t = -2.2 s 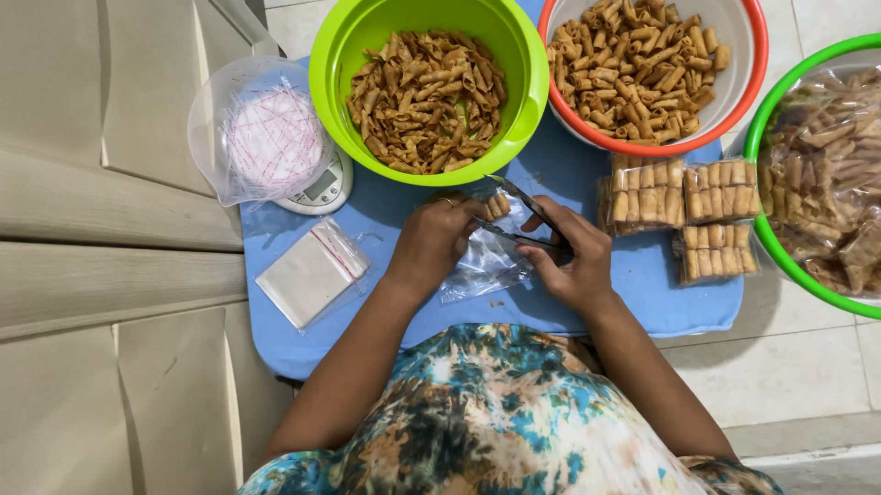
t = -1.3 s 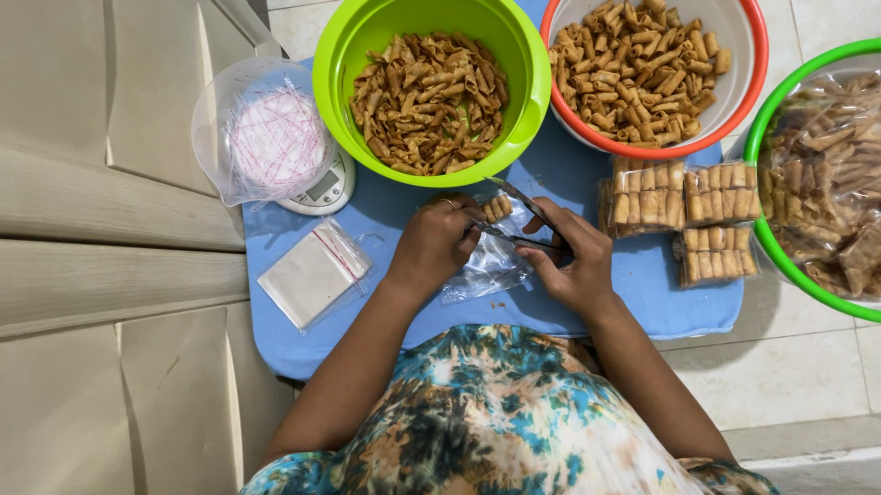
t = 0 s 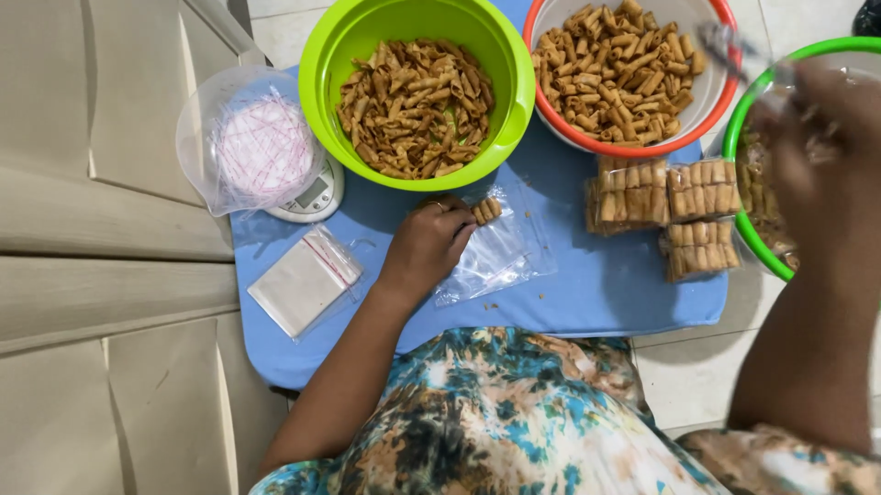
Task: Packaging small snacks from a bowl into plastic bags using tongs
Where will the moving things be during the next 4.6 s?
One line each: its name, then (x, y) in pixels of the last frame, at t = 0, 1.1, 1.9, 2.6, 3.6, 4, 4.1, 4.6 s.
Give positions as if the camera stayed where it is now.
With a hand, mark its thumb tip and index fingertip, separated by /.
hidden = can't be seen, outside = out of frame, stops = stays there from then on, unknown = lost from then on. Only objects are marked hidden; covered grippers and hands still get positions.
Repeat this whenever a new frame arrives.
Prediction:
metal tongs: (754, 69) (689, 29) (692, 26) (680, 24) (580, 270) (572, 278) (571, 276) (559, 270)
left hand: (473, 228)/(472, 223) (472, 228)/(473, 221) (472, 228)/(472, 220) (472, 227)/(473, 219) (499, 267)/(477, 239) (496, 258)/(480, 250) (495, 258)/(485, 251) (504, 259)/(500, 259)
right hand: (764, 101)/(777, 98) (695, 53)/(713, 17) (712, 44)/(712, 12) (711, 36)/(699, 6) (597, 290)/(593, 260) (583, 296)/(579, 265) (582, 294)/(580, 263) (569, 288)/(568, 259)

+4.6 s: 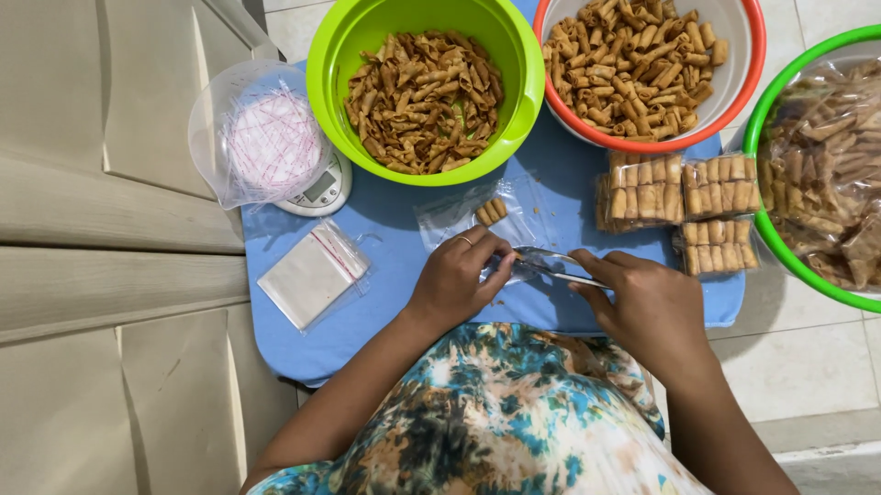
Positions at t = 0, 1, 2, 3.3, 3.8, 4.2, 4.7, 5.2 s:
metal tongs: (567, 268) (548, 253) (554, 244) (557, 243) (556, 242) (562, 243) (556, 242) (553, 246)
small fried snack roll: (515, 257) (496, 234) (506, 215) (503, 234) (503, 237) (501, 232) (490, 237) (485, 237)
left hand: (511, 257)/(507, 256) (474, 240)/(481, 229) (484, 234)/(501, 199) (487, 237)/(500, 201) (486, 234)/(498, 201) (479, 232)/(492, 203) (472, 231)/(492, 203) (481, 246)/(495, 203)
right hand: (578, 287)/(577, 257) (561, 269)/(557, 247) (569, 265)/(567, 234) (581, 258)/(565, 233) (582, 252)/(563, 231) (597, 251)/(571, 224) (581, 249)/(559, 227) (578, 260)/(564, 236)

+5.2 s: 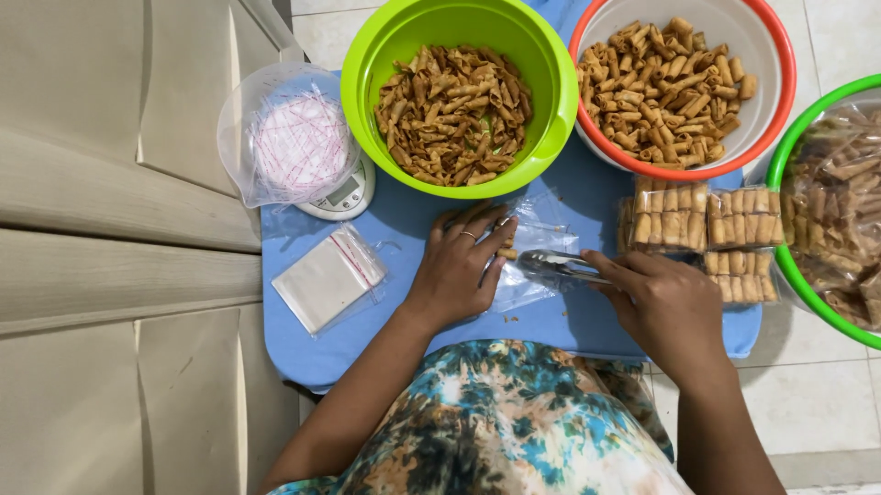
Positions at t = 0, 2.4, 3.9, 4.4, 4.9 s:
metal tongs: (575, 267) (719, 86) (595, 265) (580, 260) (587, 263)
right hand: (600, 283)/(587, 258) (779, 96)/(749, 93) (622, 276)/(603, 250) (605, 264)/(587, 247) (614, 273)/(596, 250)

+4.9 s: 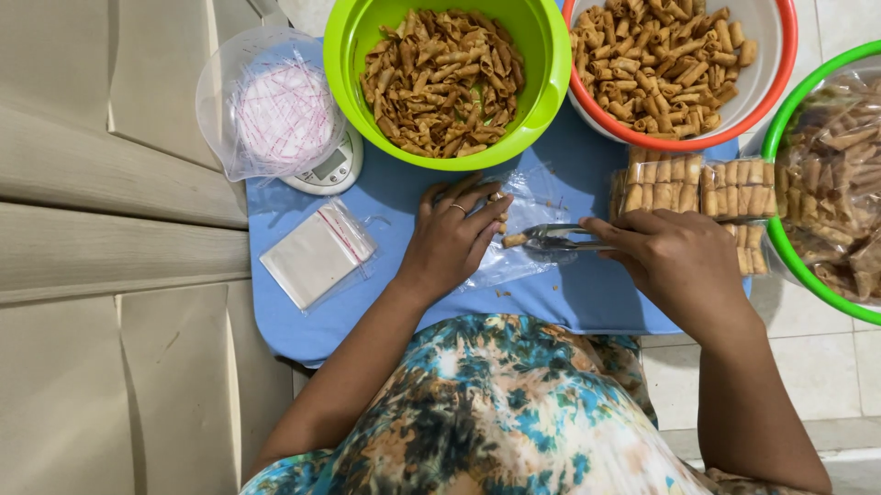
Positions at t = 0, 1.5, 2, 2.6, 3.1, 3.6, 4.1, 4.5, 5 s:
metal tongs: (580, 238) (568, 238) (563, 238) (561, 229) (562, 236) (565, 236) (564, 225) (572, 226) (625, 190)
small fried snack roll: (515, 239) (501, 239) (494, 236) stops
left hand: (495, 225)/(511, 200) (488, 227)/(512, 202) (501, 236)/(512, 202) stops
right hand: (607, 248)/(588, 225) (593, 246)/(575, 225) (588, 242)/(569, 224) (589, 248)/(577, 225) (588, 244)/(566, 222) (585, 251)/(579, 236) (579, 252)/(577, 215) (590, 250)/(586, 211) (628, 221)/(646, 169)

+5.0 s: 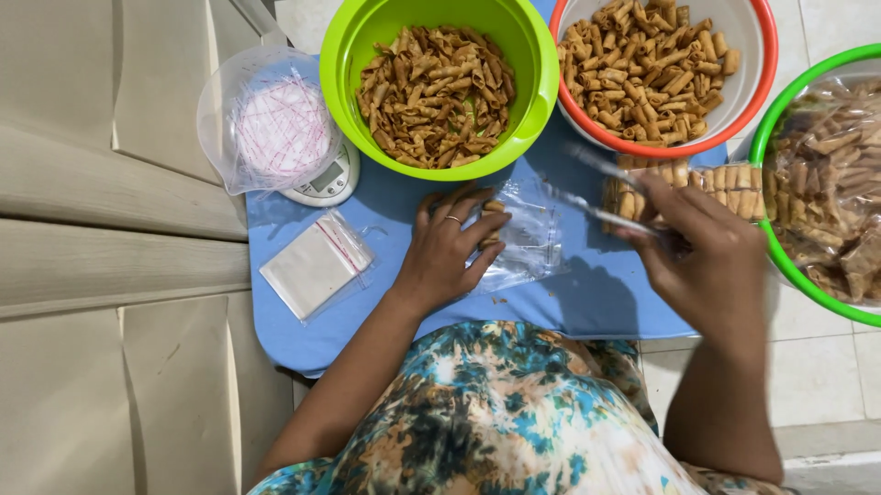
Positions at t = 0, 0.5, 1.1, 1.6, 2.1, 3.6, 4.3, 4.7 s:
metal tongs: (615, 197) (549, 215) (548, 208) (530, 214) (554, 218) (514, 240) stops
left hand: (500, 245)/(507, 219) (504, 246)/(504, 229) (507, 246)/(507, 227) (504, 245)/(506, 223) (505, 246)/(505, 222) (499, 250)/(494, 236) (497, 251)/(503, 224) (496, 251)/(490, 236)
right hand: (619, 227)/(634, 176) (536, 233)/(570, 185) (541, 226)/(570, 180) (528, 222)/(538, 195) (550, 229)/(553, 213) (513, 250)/(519, 232) stops

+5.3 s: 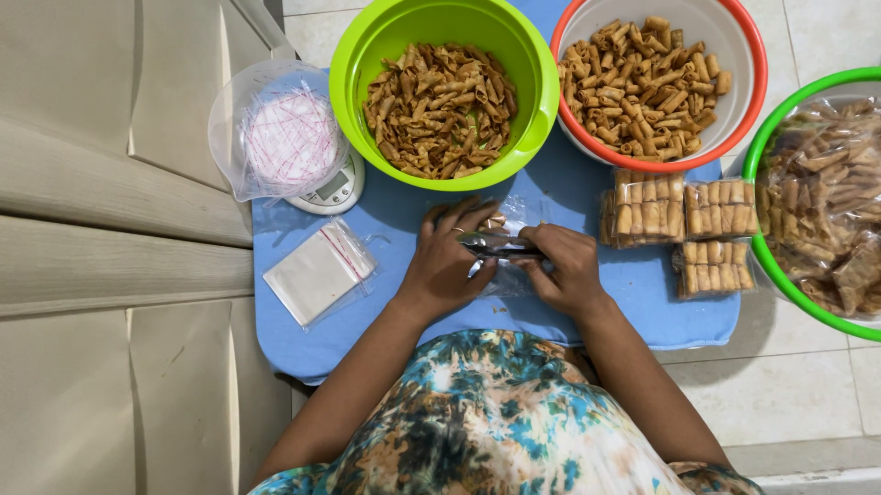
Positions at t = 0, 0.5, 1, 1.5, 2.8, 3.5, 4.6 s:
metal tongs: (511, 246) (526, 241) (557, 224) (534, 204) stops
left hand: (495, 261)/(503, 240) (498, 249)/(501, 227) (489, 244)/(493, 215) (493, 247)/(496, 238) (494, 250)/(499, 241) (484, 249)/(499, 242) (491, 247)/(492, 225)
right hand: (514, 257)/(516, 237) (523, 261)/(527, 234) (553, 246)/(547, 227) (531, 225)/(535, 224) (528, 227)/(532, 226) stops

